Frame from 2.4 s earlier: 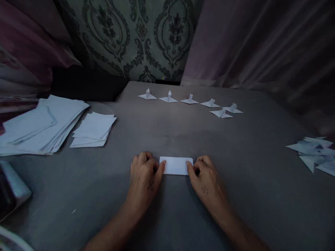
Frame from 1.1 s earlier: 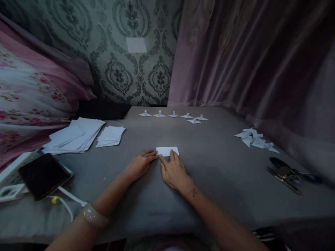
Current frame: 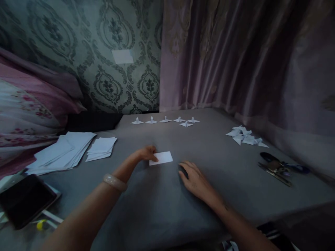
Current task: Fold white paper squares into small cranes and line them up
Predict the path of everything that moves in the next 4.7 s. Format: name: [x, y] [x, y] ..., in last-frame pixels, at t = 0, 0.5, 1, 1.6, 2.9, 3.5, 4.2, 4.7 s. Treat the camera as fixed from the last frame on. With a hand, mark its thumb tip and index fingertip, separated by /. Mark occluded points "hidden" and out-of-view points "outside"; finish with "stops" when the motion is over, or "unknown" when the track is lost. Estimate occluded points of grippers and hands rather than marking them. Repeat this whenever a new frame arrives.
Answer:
left hand: [156, 161]/[155, 156] [154, 157]/[152, 157] [153, 169]/[159, 159] [155, 165]/[158, 163] [156, 157]/[158, 157] [156, 156]/[154, 153] [157, 156]/[154, 155] [159, 159]/[163, 157]
right hand: [182, 172]/[179, 166] [165, 161]/[159, 160] [168, 164]/[161, 161] [167, 164]/[161, 160] [165, 157]/[166, 163] [164, 155]/[167, 161] [165, 155]/[166, 161] [164, 158]/[160, 157]

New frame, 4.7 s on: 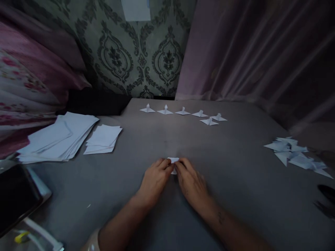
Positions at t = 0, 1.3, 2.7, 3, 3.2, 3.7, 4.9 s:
left hand: [172, 170]/[177, 166] [166, 184]/[171, 178] [171, 159]/[172, 161] [171, 158]/[174, 159] [171, 157]/[173, 160] [172, 161]/[173, 164] [165, 170]/[169, 169]
right hand: [179, 169]/[173, 165] [187, 188]/[180, 175] [180, 159]/[176, 158] [179, 159]/[177, 161] [179, 159]/[177, 160] [182, 163]/[177, 163] [182, 172]/[178, 161]

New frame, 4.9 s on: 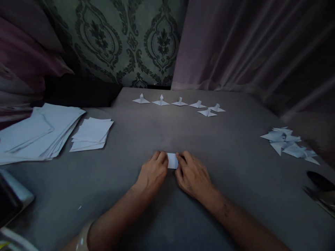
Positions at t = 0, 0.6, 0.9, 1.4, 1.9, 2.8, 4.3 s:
folded white paper: [172, 160] [170, 161] [167, 160] [174, 177] [172, 178] stops
left hand: [162, 164]/[166, 163] [165, 156]/[165, 151] [174, 155]/[171, 152] [185, 170]/[180, 167] [182, 171]/[178, 171] [181, 174]/[178, 173] [180, 169]/[176, 170]
right hand: [180, 166]/[175, 155] [176, 155]/[175, 156] [177, 159]/[177, 159] [186, 171]/[185, 170] [183, 173]/[182, 173] [182, 174]/[182, 175] [181, 173]/[180, 172]

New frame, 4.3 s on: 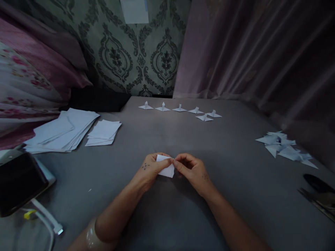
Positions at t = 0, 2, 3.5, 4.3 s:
folded white paper: [165, 167] [165, 161] [166, 159] [166, 156]

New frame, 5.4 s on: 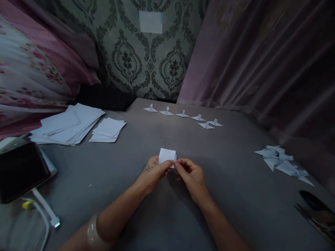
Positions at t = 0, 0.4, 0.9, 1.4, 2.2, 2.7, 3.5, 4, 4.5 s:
folded white paper: [167, 157] [166, 157] [168, 156] [167, 156] [166, 156] [164, 154] [179, 175] [179, 158] [181, 159]
left hand: [174, 162]/[173, 164] [174, 161]/[172, 161] [175, 161]/[173, 163] [174, 161]/[172, 163] [175, 163]/[172, 163] [172, 159]/[170, 161] [182, 180]/[174, 182] [174, 167]/[180, 161] [176, 161]/[175, 164]
right hand: [175, 162]/[175, 165] [175, 162]/[174, 164] [177, 162]/[175, 164] [176, 162]/[175, 165] [175, 161]/[174, 164] [185, 190]/[186, 197] [189, 179]/[180, 175] [184, 163]/[181, 163] [186, 164]/[183, 165]

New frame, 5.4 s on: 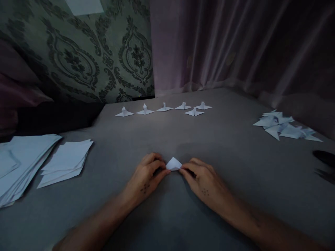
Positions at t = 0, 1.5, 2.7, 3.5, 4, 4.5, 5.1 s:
left hand: [168, 170]/[167, 171] [166, 170]/[167, 172] [167, 165]/[166, 171] [168, 178]/[172, 176] [168, 181]/[173, 177] [162, 185]/[166, 182] [161, 188]/[166, 184]
right hand: [183, 170]/[179, 174] [184, 165]/[185, 172] [182, 166]/[185, 173] [186, 166]/[192, 169] [178, 186]/[174, 183] [172, 190]/[168, 176] [183, 186]/[184, 182]

